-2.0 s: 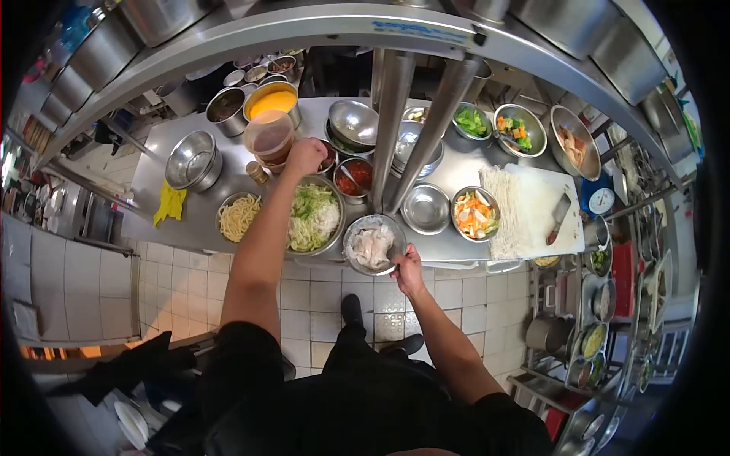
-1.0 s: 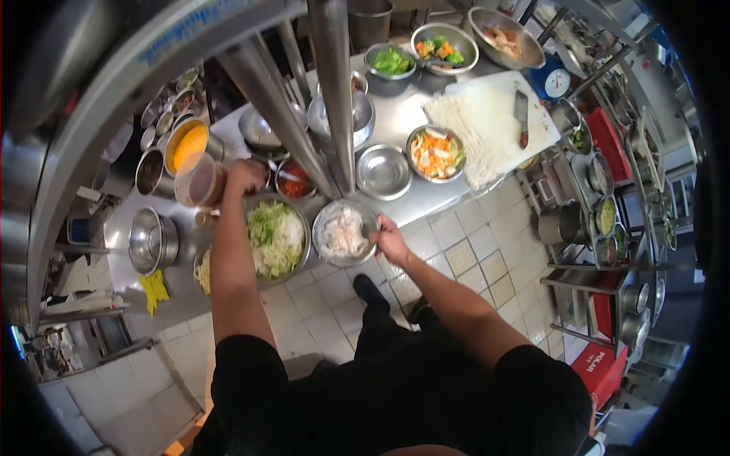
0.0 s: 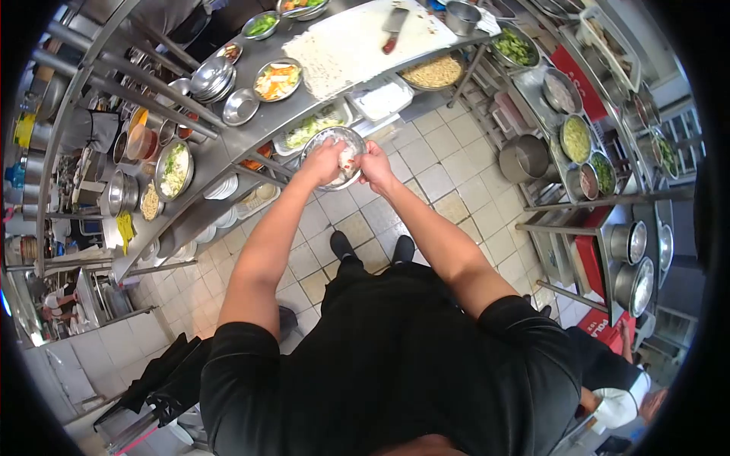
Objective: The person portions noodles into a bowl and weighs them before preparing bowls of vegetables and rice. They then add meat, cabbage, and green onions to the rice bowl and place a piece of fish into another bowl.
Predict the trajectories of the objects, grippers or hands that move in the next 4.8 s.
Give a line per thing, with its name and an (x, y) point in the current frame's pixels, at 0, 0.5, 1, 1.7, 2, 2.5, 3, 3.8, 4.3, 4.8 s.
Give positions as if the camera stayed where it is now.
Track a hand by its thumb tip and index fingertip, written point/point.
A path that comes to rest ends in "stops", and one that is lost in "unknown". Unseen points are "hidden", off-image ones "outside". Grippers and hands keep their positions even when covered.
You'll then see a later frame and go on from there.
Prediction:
steel bowl of raw fish pieces: (334, 157) (407, 140) (422, 117) (434, 111) (466, 100) (481, 135) (454, 149) (367, 203) (216, 266) (140, 268)
left hand: (341, 170)/(342, 149) (418, 145)/(422, 132) (393, 96)/(394, 96) (421, 92)/(422, 90) (459, 89)/(459, 84) (486, 151)/(491, 129) (465, 154)/(465, 134) (387, 206)/(378, 175) (233, 254)/(215, 240) (153, 260)/(147, 250)
right hand: (355, 162)/(358, 152) (426, 153)/(431, 145) (434, 127)/(439, 124) (446, 122)/(450, 119) (478, 112)/(484, 110) (502, 147)/(503, 137) (480, 152)/(482, 140) (398, 192)/(393, 178) (231, 256)/(225, 246) (143, 256)/(140, 251)

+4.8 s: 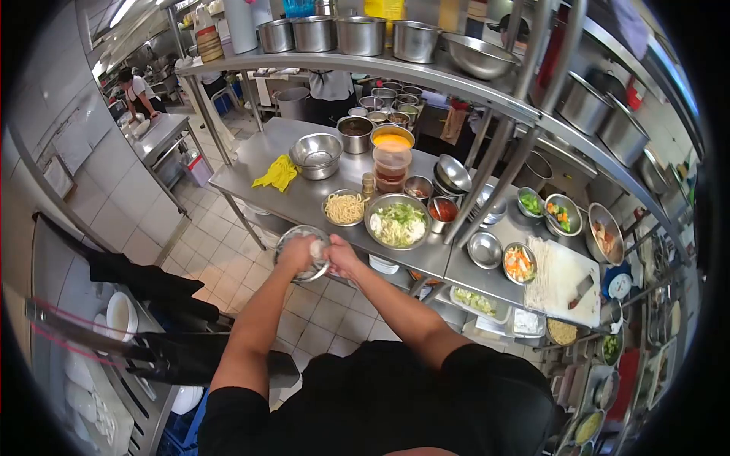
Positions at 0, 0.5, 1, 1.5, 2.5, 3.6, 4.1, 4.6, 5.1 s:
steel bowl of raw fish pieces: (303, 253) (264, 192) (260, 160) (258, 157) (258, 151) (264, 154) stops
left hand: (315, 260)/(315, 242) (271, 196)/(276, 179) (261, 164)/(268, 151) (249, 153)/(263, 145) (250, 150)/(259, 141) (255, 149)/(264, 146) (260, 146)/(262, 144) (239, 138)/(241, 138) (217, 132)/(222, 132)
right hand: (322, 253)/(324, 245) (275, 188)/(281, 181) (267, 157)/(271, 153) (260, 155)/(264, 153) (257, 152)/(262, 151) (260, 156)/(267, 156) (259, 164)/(267, 161) (286, 136)/(297, 141) (276, 119)/(276, 121)

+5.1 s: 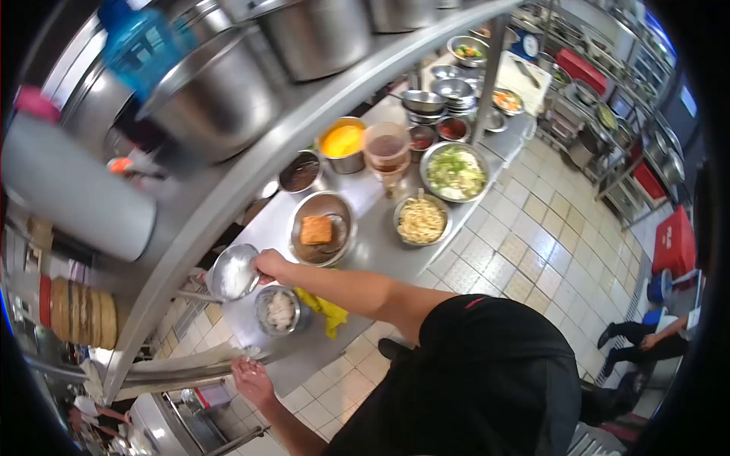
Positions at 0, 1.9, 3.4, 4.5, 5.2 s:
left hand: (232, 367)/(234, 360) (544, 152)/(541, 157) (572, 201)/(568, 206) (597, 305)/(597, 303) (575, 316)/(573, 316)
right hand: (252, 264)/(253, 267) (635, 81)/(632, 80) (464, 77)/(456, 75) (478, 206)/(475, 204) (451, 206)/(452, 202)

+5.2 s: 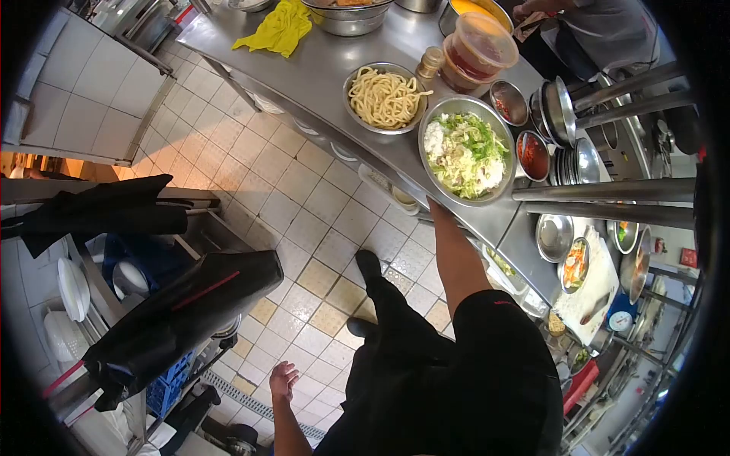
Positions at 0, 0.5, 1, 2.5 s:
white square plate: hidden (411, 261) (609, 239) hidden
left hand: (282, 364)/(286, 362) (290, 369)/(291, 363) (315, 369)/(316, 366) outside
right hand: (431, 180)/(437, 184) (432, 276)/(431, 283) (608, 264)/(597, 266) (419, 335)/(426, 335)

